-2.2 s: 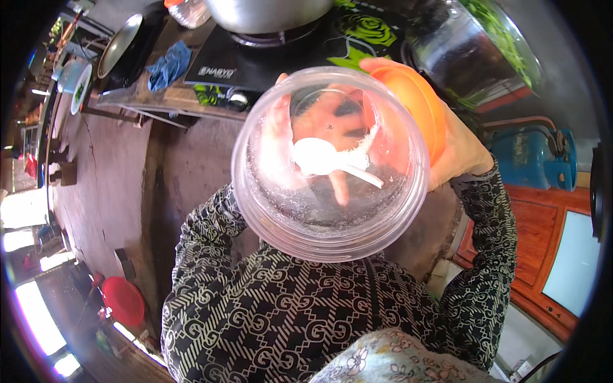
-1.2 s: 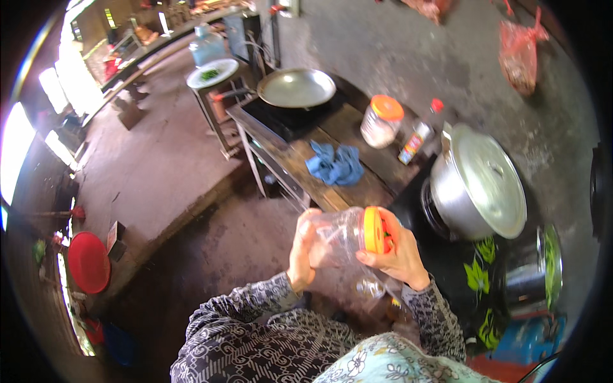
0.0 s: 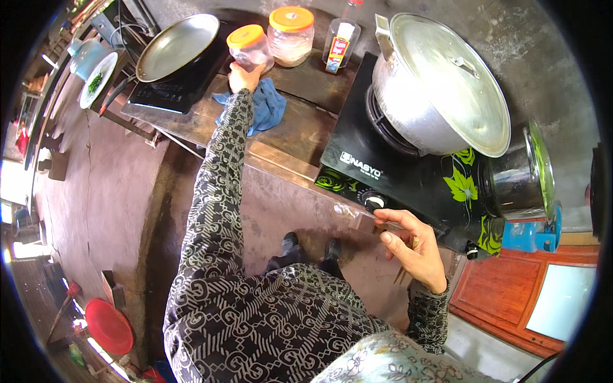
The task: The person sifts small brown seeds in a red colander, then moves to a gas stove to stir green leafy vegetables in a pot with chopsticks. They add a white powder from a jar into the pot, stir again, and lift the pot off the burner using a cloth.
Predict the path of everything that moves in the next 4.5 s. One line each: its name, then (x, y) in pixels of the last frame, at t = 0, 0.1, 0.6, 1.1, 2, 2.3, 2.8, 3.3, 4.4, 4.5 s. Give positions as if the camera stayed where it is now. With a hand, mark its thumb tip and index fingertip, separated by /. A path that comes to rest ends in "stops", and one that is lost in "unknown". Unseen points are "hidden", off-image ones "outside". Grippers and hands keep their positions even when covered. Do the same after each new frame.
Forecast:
small clear plastic jar: (254, 55) (256, 59) (276, 66) stops
orange jar lid: (245, 36) (252, 41) (276, 49) stops
pair of wooden chopsticks: (402, 270) (403, 272) (393, 236) (376, 238) (326, 223) (332, 234) (356, 226) (338, 224) (277, 216) (281, 213)
light blue rag: (263, 106) (263, 106) (265, 121) (386, 264) (435, 102) (429, 94) (514, 230) (452, 189) (412, 82) (410, 79)
left hand: (267, 66)/(236, 63) (267, 72)/(236, 63) (255, 142)/(239, 109) (352, 233)/(345, 207) (299, 209)/(318, 207) (318, 219)/(331, 223) (346, 206)/(352, 218) (330, 203)/(340, 218) (256, 198)/(276, 204) (259, 195)/(279, 200)
right hand: (383, 236)/(380, 215) (386, 237)/(383, 216) (367, 230)/(366, 211) (355, 227)/(354, 196) (422, 102)/(420, 86) (388, 103)/(394, 87) (498, 224)/(505, 215) (435, 169)/(444, 155) (419, 60)/(434, 44) (422, 54)/(440, 38)

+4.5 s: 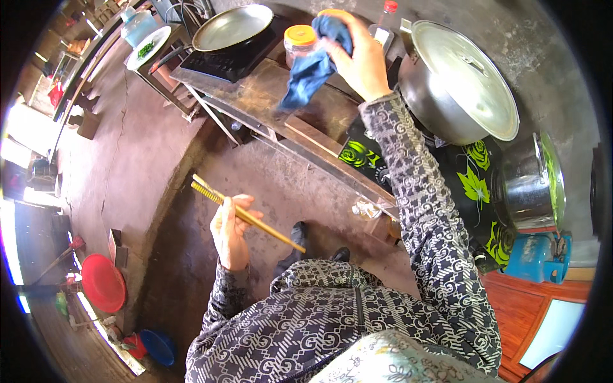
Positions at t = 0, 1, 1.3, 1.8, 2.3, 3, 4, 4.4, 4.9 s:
pair of wooden chopsticks: (248, 216) (467, 132) (507, 96) (506, 85) (491, 89) (514, 95) (482, 72) (465, 32) (487, 43)
light blue rag: (316, 62) (220, 93) stops
left hand: (225, 202)/(246, 206) (304, 189)/(307, 173) (313, 186)/(319, 184) (307, 195)/(314, 196) (319, 198)/(325, 200) (322, 208)/(329, 213) (328, 218)/(333, 220) (332, 217)/(338, 218) (334, 223)/(340, 223)
right hand: (326, 39)/(337, 19) (510, 124)/(495, 116) (526, 89)/(513, 84) (517, 72)/(509, 76) (480, 80)/(476, 82) (508, 81)/(506, 87) (472, 55)/(471, 66) (469, 15)/(463, 18) (504, 17)/(499, 26)

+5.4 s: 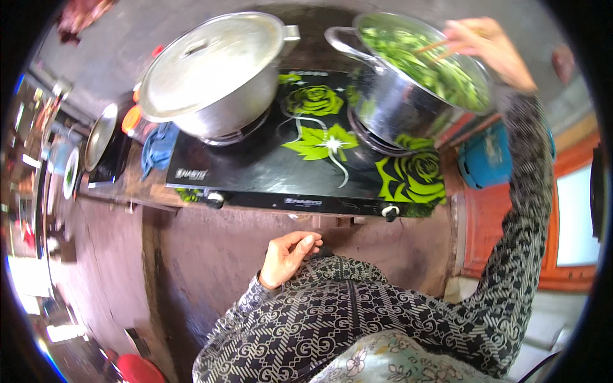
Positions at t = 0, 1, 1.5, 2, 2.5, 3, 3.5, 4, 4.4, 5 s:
pair of wooden chopsticks: (441, 49) (527, 94) (486, 189) (410, 242) hidden hidden hidden hidden hidden hidden
light blue rag: (159, 147) (182, 127) (170, 152) (368, 266) (352, 283) (265, 329) (233, 355) (159, 299) (112, 286) (105, 275)
left hand: (312, 238)/(318, 237) (185, 145)/(165, 135) (144, 159)/(146, 138) (338, 248)/(358, 242) (300, 268)/(300, 262) (216, 304)/(226, 302) (217, 348)/(217, 343) (202, 349)/(200, 348) (208, 341)/(209, 340) (167, 343)/(165, 342)
right hand: (452, 28)/(447, 34) (563, 103)/(550, 93) (492, 153)/(486, 150) (395, 220)/(393, 212) (412, 230)/(410, 210) (345, 261)/(341, 254) (240, 282)/(239, 277) (178, 274)/(177, 273) (133, 287)/(134, 284) (128, 258)/(123, 247)

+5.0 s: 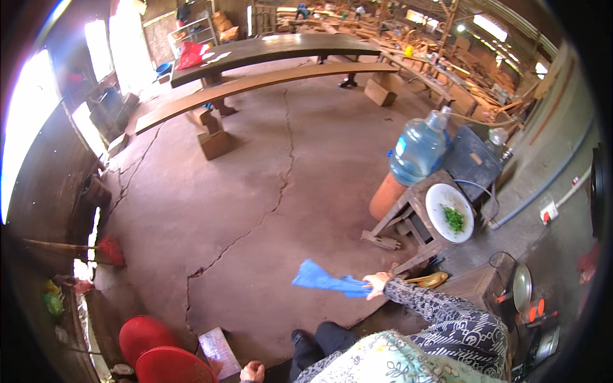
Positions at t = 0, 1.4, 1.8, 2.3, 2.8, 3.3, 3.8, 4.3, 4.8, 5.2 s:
light blue rag: (330, 281) (246, 218) (250, 204) (204, 168) (188, 160) (174, 153) (164, 147) (171, 133) (179, 120) (154, 126)
left hand: (265, 365)/(259, 359) (154, 251)/(156, 250) (153, 251)/(155, 251) (140, 252)/(143, 254) (109, 163)/(110, 162) (117, 196)/(119, 198) (112, 143)/(113, 146) (117, 121)/(118, 121) (114, 99)/(110, 98) (110, 108)/(109, 105)
right hand: (367, 300)/(365, 281) (265, 219)/(267, 214) (247, 203)/(251, 203) (210, 177)/(211, 177) (185, 204)/(191, 205) (176, 159)/(182, 160) (164, 150)/(169, 152) (176, 134)/(181, 135) (174, 121)/(179, 122) (152, 117)/(157, 120)

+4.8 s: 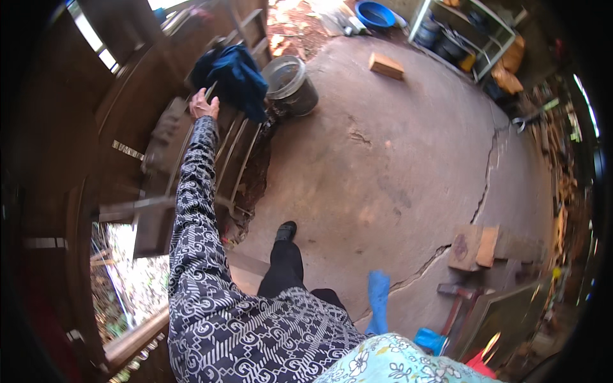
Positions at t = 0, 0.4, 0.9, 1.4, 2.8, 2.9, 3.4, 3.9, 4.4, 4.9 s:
pair of wooden chopsticks: hidden hidden hidden hidden (495, 341) (494, 322) (500, 285) (501, 250) (499, 217) (488, 193)
light blue rag: (378, 299) (341, 318) (339, 294) hidden (506, 327) (512, 316) (511, 250) (518, 235) (501, 209) (490, 192)
dark blue garment: (233, 79) (224, 94) (251, 74) (380, 211) (543, 276) (546, 271) (528, 232) (531, 221) (508, 201) (512, 185)
left hand: (215, 97)/(203, 87) (197, 92)/(196, 78) (267, 88)/(266, 84) (380, 165)/(387, 159) (570, 208)/(570, 213) (567, 217)/(566, 222) (533, 213)/(531, 212) (543, 186)/(547, 189) (533, 209)/(531, 207) (505, 167)/(506, 175)
right hand: (376, 323)/(380, 319) (356, 345)/(361, 346) (342, 309)/(352, 301) (333, 229)/(352, 217) (512, 333)/(511, 333) (510, 310)/(504, 311) (512, 232)/(506, 233) (522, 204)/(516, 203) (505, 229)/(501, 230) (493, 209)/(488, 208)

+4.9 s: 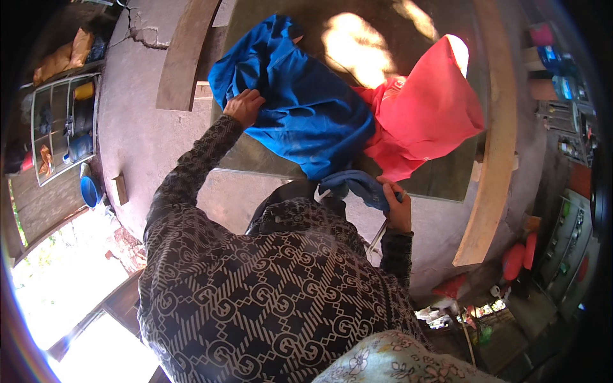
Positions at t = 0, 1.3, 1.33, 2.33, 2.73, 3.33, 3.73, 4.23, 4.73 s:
pair of wooden chopsticks: (381, 231) (491, 250) (490, 251) (453, 260) (478, 252) hidden hidden hidden hidden
light blue rag: (356, 186) (471, 193) (472, 195) (449, 207) (477, 210) (494, 219) (494, 256) (539, 234) (519, 183)
dark blue garment: (292, 101) (346, 107) (346, 107) (346, 107) (346, 107) hidden hidden hidden hidden
red printed cloth: (426, 110) (487, 102) (479, 99) (417, 26) (529, 94) (467, 167) (536, 331) stops
left hand: (252, 107)/(265, 96) (419, 125)/(414, 84) (417, 123)/(412, 84) (287, 62)/(231, 54) (315, 51)/(270, 45) (250, 103)/(206, 107) (350, 154)/(315, 138) (449, 176)/(451, 144) (485, 165)/(483, 157)
right hand: (387, 184)/(380, 179) (516, 220)/(508, 215) (517, 222)/(510, 216) (485, 222)/(477, 218) (498, 216)/(491, 213) (507, 229)/(500, 225) (501, 252)/(498, 247) (537, 247)/(538, 236) (542, 205)/(545, 191)

